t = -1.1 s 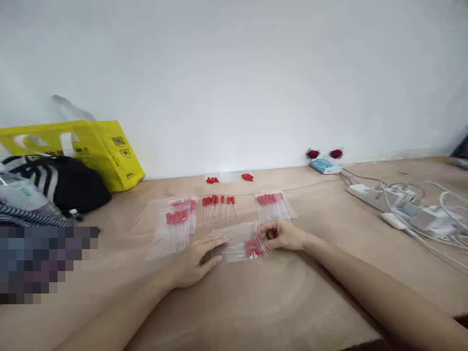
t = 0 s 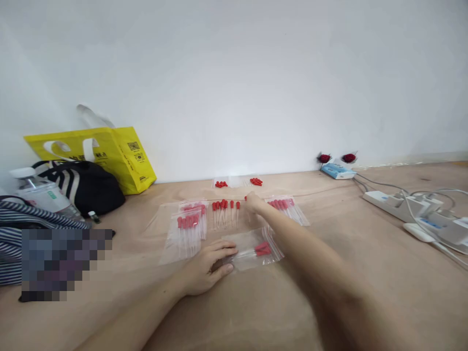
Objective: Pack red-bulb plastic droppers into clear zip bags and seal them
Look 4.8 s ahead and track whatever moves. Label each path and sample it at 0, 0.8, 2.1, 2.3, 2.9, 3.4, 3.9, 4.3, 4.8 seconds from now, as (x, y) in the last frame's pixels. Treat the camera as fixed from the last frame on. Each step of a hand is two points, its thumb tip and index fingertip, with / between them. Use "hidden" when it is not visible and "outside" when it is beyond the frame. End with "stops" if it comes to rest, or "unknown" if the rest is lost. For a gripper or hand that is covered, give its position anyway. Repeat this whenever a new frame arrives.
red-bulb plastic dropper: (246, 200) (283, 223) (253, 245) hidden hidden hidden hidden hidden hidden
red-bulb plastic dropper: (238, 213) (238, 213) (238, 213) (238, 213) (238, 210) (268, 203) (284, 221) (270, 229) (255, 240)
right hand: (242, 197)/(246, 188) (283, 217)/(287, 214) (270, 227)/(270, 232) (268, 231)/(278, 239) (238, 208)/(241, 206) (268, 197)/(269, 189) (291, 211)/(297, 208) (277, 221)/(283, 219) (267, 233)/(267, 231)

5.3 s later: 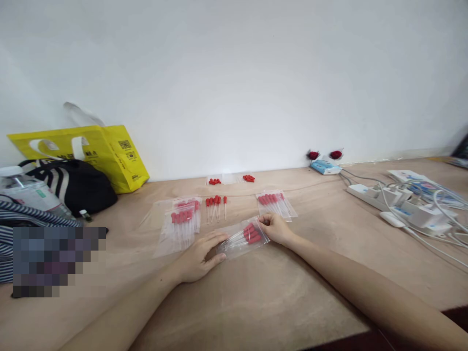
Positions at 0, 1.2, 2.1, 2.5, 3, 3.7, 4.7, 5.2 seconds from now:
clear zip bag: (241, 239) (242, 238) (242, 238) (242, 238) (240, 236) (242, 238) (254, 207) (256, 205)
red-bulb plastic dropper: (225, 207) hidden (264, 218) (248, 228) (241, 228) hidden hidden hidden
left hand: (224, 256)/(231, 238) (223, 256)/(232, 240) (223, 254)/(232, 240) (223, 255)/(231, 237) (223, 254)/(231, 235) (222, 252)/(231, 241) (199, 226)/(202, 218) (159, 208)/(145, 213)

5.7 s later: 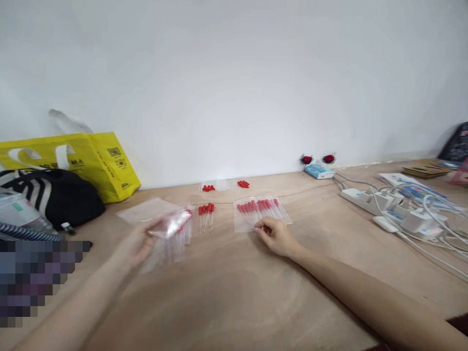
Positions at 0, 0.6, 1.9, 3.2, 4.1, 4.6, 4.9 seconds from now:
clear zip bag: (179, 232) (237, 239) (230, 248) stops
red-bulb plastic dropper: (200, 217) (200, 217) (200, 217) (196, 238) (232, 248) (236, 248) (237, 247)
right hand: (255, 230)/(254, 230) (249, 230)/(247, 223) (238, 265)/(228, 245) (239, 264)/(229, 246) (239, 264)/(231, 241) (245, 261)/(237, 239) (246, 260)/(237, 242)

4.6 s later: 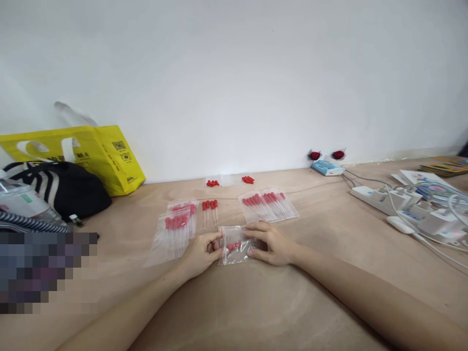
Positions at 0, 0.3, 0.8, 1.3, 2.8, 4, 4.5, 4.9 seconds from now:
clear zip bag: (238, 245) (238, 244) (240, 245) (241, 244) (247, 243) stops
red-bulb plastic dropper: (204, 214) (204, 214) (205, 211) (207, 209) (202, 236) (243, 239) stops
left hand: (227, 250)/(227, 245) (223, 238)/(227, 237) (217, 209)/(214, 210) (220, 201)/(218, 203) (190, 230)/(186, 229) (229, 246)/(228, 233) (221, 238)/(221, 227) (220, 205)/(219, 201)
right hand: (249, 258)/(241, 236) (250, 257)/(242, 239) (251, 266)/(239, 251) (257, 271)/(246, 253) (265, 286)/(246, 264) stops

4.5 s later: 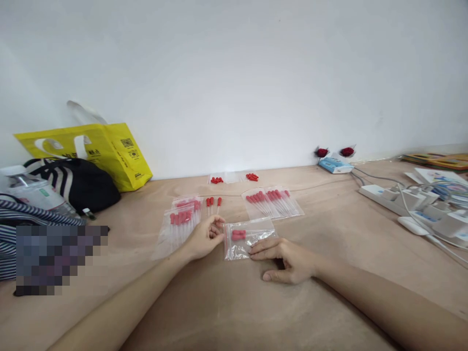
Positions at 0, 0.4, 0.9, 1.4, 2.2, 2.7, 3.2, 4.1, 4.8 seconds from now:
red-bulb plastic dropper: (219, 208) (218, 208) (205, 221) (206, 230) (245, 235) hidden hidden hidden hidden
red-bulb plastic dropper: (208, 209) (208, 209) (208, 209) (208, 209) (208, 209) (208, 209) (205, 217) (201, 235) (226, 249)
left hand: (224, 234)/(225, 223) (224, 202)/(223, 197) (200, 202)/(201, 198) (200, 221)/(197, 218) (232, 245)/(228, 241) (214, 205)/(214, 205) (214, 201)/(213, 196) (195, 227)/(190, 224) (217, 255)/(214, 253)
right hand: (267, 285)/(248, 260) (266, 285)/(247, 260) (267, 284)/(248, 260) (267, 284)/(248, 260) (267, 285)/(248, 260) (267, 285)/(248, 260) (266, 284)/(247, 260) (264, 282)/(245, 259) (267, 246)/(259, 240)

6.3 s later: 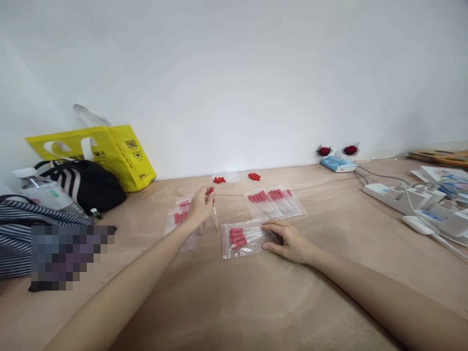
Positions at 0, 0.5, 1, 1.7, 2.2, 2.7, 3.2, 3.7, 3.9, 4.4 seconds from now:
clear zip bag: (246, 238) (247, 238) (246, 238) (247, 239) (247, 238) (246, 242) (244, 246) (236, 252) (226, 250) (230, 236)
red-bulb plastic dropper: (213, 205) (204, 233) (203, 230) (224, 252) (232, 246) (243, 251) hidden hidden hidden hidden
left hand: (213, 195)/(214, 189) (196, 220)/(191, 217) (197, 220)/(191, 218) (216, 253)/(212, 249) (223, 255)/(221, 251) (233, 256)/(231, 248) (228, 262)/(227, 257) (230, 278)/(220, 279) (236, 278)/(230, 276) (241, 256)/(244, 241)
right hand: (264, 248)/(260, 229) (265, 248)/(261, 230) (265, 248)/(261, 230) (265, 247)/(261, 229) (265, 248)/(260, 229) (264, 250)/(258, 228) (266, 254)/(255, 231) (265, 243)/(260, 230) (263, 251)/(258, 240) (245, 260)/(249, 249)

